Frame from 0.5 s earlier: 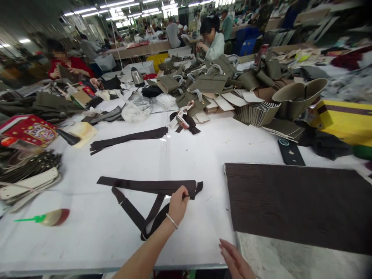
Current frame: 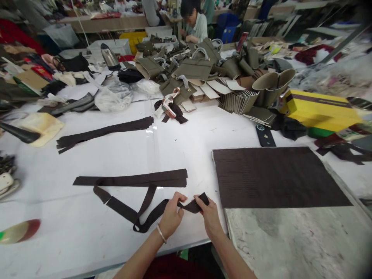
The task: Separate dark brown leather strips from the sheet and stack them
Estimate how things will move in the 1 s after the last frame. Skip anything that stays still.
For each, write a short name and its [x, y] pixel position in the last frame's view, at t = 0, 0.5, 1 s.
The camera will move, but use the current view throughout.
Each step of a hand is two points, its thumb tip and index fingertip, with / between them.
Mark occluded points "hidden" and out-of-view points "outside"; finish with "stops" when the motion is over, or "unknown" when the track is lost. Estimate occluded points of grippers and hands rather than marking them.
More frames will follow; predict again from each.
dark brown leather strip: [162, 208] [186, 209] [176, 200]
left hand: [182, 210]/[186, 201] [198, 198]/[194, 197] [186, 182]/[186, 185]
right hand: [196, 196]/[195, 197] [199, 190]/[200, 196] [200, 177]/[198, 180]

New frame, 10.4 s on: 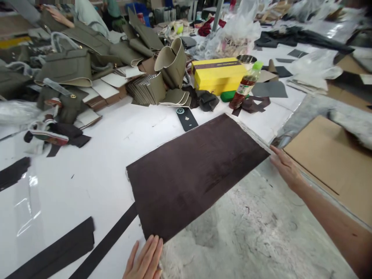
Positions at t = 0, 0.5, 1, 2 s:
left hand: [155, 258]/[162, 243] [148, 263]/[155, 249] [164, 247]/[169, 231] [210, 219]/[210, 196]
right hand: [272, 157]/[270, 147] [221, 203]/[219, 183] [222, 203]/[226, 182] [249, 165]/[252, 151]

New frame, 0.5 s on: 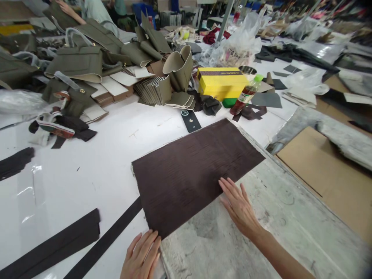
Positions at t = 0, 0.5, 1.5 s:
left hand: [153, 251]/[160, 239] [170, 235]/[175, 222] [211, 213]/[212, 192]
right hand: [222, 198]/[220, 181] [222, 198]/[227, 180] [246, 166]/[249, 154]

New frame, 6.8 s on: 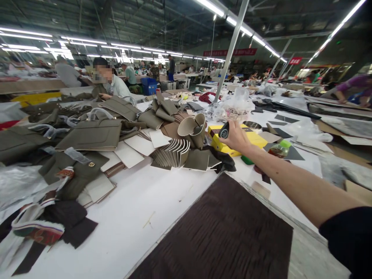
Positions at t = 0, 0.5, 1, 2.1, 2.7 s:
black smartphone: [225, 132] [217, 143] hidden hidden hidden

